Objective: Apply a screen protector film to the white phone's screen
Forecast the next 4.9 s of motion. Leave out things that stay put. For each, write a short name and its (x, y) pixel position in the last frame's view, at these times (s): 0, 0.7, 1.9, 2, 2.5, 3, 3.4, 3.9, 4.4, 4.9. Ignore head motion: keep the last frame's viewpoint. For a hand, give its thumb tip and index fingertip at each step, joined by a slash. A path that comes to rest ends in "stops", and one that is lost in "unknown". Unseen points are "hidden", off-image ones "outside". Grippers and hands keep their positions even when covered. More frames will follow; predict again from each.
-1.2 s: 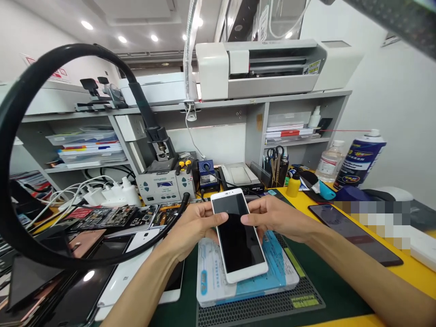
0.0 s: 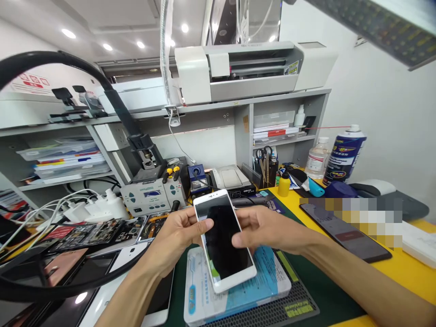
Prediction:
white smartphone: (224, 240) (217, 230) (215, 231) (215, 231) (216, 231) (212, 244) (209, 245) (209, 244) (208, 245) (221, 226)
left hand: (216, 222)/(218, 216) (210, 215)/(208, 216) (210, 215)/(206, 217) (210, 214)/(207, 217) (208, 214)/(208, 213) (207, 206)/(204, 206) (204, 206)/(196, 212) (205, 206)/(199, 209) (203, 206)/(198, 212) (196, 200)/(193, 212)
right hand: (234, 251)/(224, 241) (228, 276)/(231, 271) (228, 279)/(229, 271) (228, 280)/(229, 270) (225, 277)/(229, 270) (220, 273)/(233, 275) (216, 271)/(233, 274) (218, 265)/(234, 272) (217, 264)/(232, 274) (232, 219)/(240, 228)

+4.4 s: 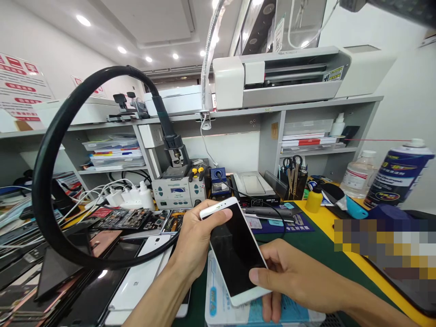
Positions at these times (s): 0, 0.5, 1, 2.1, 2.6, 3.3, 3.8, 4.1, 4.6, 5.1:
white smartphone: (235, 250) (247, 233) (251, 225) (253, 223) (257, 223) (257, 223) (253, 225) (251, 229) stops
left hand: (233, 210)/(226, 214) (224, 202)/(218, 214) (223, 203)/(223, 213) (223, 200)/(218, 212) (221, 201)/(215, 216) (223, 200)/(220, 213) (221, 204)/(235, 210) (229, 206)/(234, 220) (228, 207)/(229, 220) (232, 207)/(231, 214)
right hand: (243, 271)/(258, 286) (260, 228)/(267, 239) (267, 204)/(272, 227) (277, 200)/(276, 224) (284, 199)/(268, 217) (287, 196)/(263, 212) (287, 194)/(261, 219) (279, 198)/(256, 218) (285, 199)/(255, 219) (260, 221)/(260, 224)

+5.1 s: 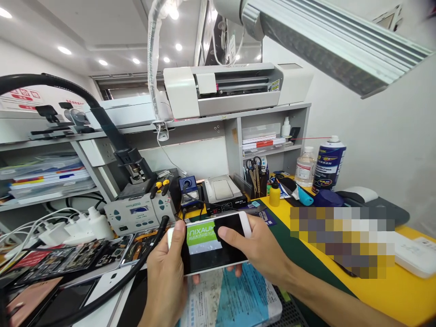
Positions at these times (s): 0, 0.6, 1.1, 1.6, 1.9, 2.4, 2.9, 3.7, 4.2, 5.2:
white smartphone: (212, 243) (212, 244) (212, 244) (211, 245) (211, 245) (211, 245) (210, 244) (201, 237) (200, 236) (201, 240)
left hand: (188, 222)/(194, 227) (189, 224)/(194, 229) (193, 226)/(193, 231) (188, 223)/(193, 233) (186, 224)/(191, 236) (187, 224)/(191, 235) (184, 224)/(189, 235) (180, 221)/(181, 227) (202, 231)/(209, 226) (199, 233)/(207, 229)
right hand: (215, 232)/(220, 233) (221, 224)/(221, 241) (224, 222)/(223, 241) (229, 218)/(221, 240) (237, 210)/(219, 238) (218, 234)/(223, 229) (221, 228)/(227, 231) (212, 244)/(209, 238) (205, 253)/(204, 246) (204, 264)/(210, 258)

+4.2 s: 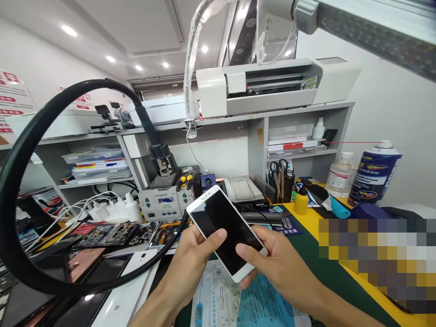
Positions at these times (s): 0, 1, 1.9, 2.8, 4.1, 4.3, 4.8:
white smartphone: (227, 233) (227, 237) (228, 240) (221, 252) (213, 247) stops
left hand: (229, 228)/(235, 224) (227, 229)/(233, 227) (223, 224)/(227, 225) (206, 211)/(206, 224) (200, 209)/(203, 212) stops
right hand: (232, 249)/(229, 243) (231, 260)/(235, 255) (231, 261)/(228, 248) (226, 275)/(223, 260) (233, 293)/(216, 272) (229, 278)/(212, 273) (228, 275)/(215, 280)

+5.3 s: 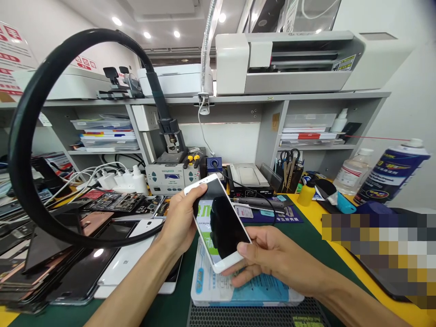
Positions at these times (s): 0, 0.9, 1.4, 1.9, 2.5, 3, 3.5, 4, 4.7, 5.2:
white smartphone: (219, 223) (218, 225) (220, 225) (247, 211) (253, 216) (255, 216) (256, 216) (250, 218) (246, 229) (242, 242)
left hand: (210, 184)/(211, 189) (212, 186)/(214, 193) (213, 186)/(214, 194) (230, 202)/(229, 196) (244, 211)/(241, 220) (246, 208)/(243, 215) (247, 208)/(240, 218) (243, 210)/(235, 216) (237, 217)/(232, 224) (213, 260)/(213, 215)
right hand: (233, 245)/(221, 253) (230, 248)/(219, 256) (227, 250)/(218, 250) (260, 198)/(255, 203) (265, 203)/(271, 207) (275, 194)/(277, 209) (285, 187)/(281, 212) (271, 200)/(262, 202) (260, 216)/(253, 208) (259, 237)/(253, 223)

